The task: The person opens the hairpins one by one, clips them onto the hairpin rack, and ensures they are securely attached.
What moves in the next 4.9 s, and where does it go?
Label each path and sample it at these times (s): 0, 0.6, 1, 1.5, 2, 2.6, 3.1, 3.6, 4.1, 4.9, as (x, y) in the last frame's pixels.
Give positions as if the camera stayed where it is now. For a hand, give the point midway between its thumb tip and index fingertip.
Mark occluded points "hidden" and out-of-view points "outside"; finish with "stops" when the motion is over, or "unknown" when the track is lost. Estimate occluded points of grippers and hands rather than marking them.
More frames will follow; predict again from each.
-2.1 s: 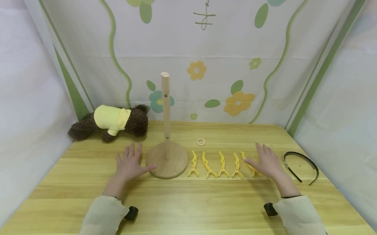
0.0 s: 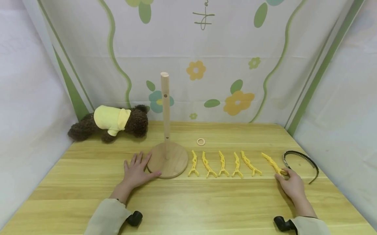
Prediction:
yellow hair clip: (273, 164) (271, 156) (255, 142) (218, 134) (184, 142) (172, 149) (171, 151) stops
right hand: (282, 173) (280, 162) (264, 149) (226, 141) (193, 145) (181, 152) (179, 153) (178, 155) (192, 144) (251, 156)

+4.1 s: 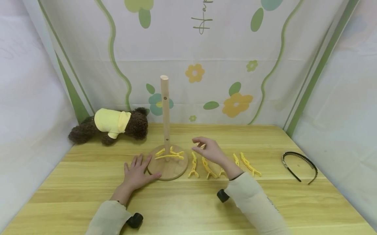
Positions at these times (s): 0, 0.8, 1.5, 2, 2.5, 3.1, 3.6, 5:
yellow hair clip: (249, 165) (249, 165) (249, 165) (249, 164) (249, 163) (255, 160) (232, 149) (168, 148)
right hand: (192, 145) (250, 157) (256, 169) (254, 172) (257, 170) (264, 166) (242, 154) (179, 147)

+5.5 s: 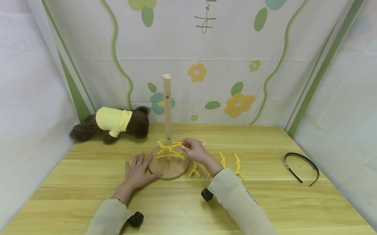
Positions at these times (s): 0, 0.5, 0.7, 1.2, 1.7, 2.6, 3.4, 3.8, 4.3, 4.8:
yellow hair clip: (238, 166) (238, 166) (238, 166) (238, 166) (238, 166) (238, 165) (239, 164) (241, 164) (243, 163) (233, 143)
right hand: (180, 146) (180, 144) (184, 141) (220, 147) (243, 164) (244, 173) (242, 174) (247, 173) (253, 168) (245, 148)

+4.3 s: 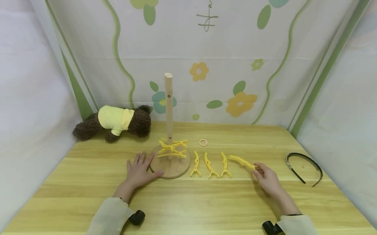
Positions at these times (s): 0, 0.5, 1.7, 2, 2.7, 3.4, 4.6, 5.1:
yellow hair clip: (244, 163) (235, 142) (175, 134) (171, 134) stops
right hand: (254, 168) (246, 148) (184, 136) (180, 136) (181, 138) (191, 134) (228, 168) (229, 172)

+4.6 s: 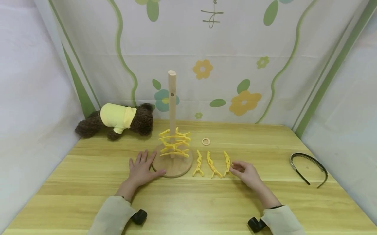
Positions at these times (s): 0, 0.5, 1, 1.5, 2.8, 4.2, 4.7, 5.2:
yellow hair clip: (227, 164) (228, 164) (229, 163) (230, 162) (234, 131) (176, 125) stops
right hand: (231, 168) (232, 172) (238, 167) (235, 169) (245, 136) (187, 127) stops

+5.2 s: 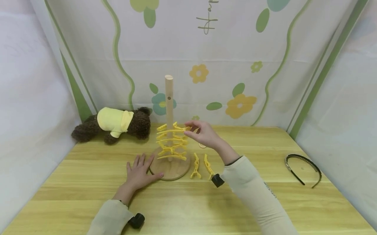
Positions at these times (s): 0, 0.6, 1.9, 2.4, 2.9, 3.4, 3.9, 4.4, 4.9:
yellow hair clip: (209, 166) (209, 166) (209, 167) (211, 165) (212, 164) (214, 162) (216, 162) (216, 163) (226, 149)
right hand: (185, 129) (212, 144) (215, 175) (219, 172) (215, 173) (223, 170) (225, 168) (225, 167) (236, 152)

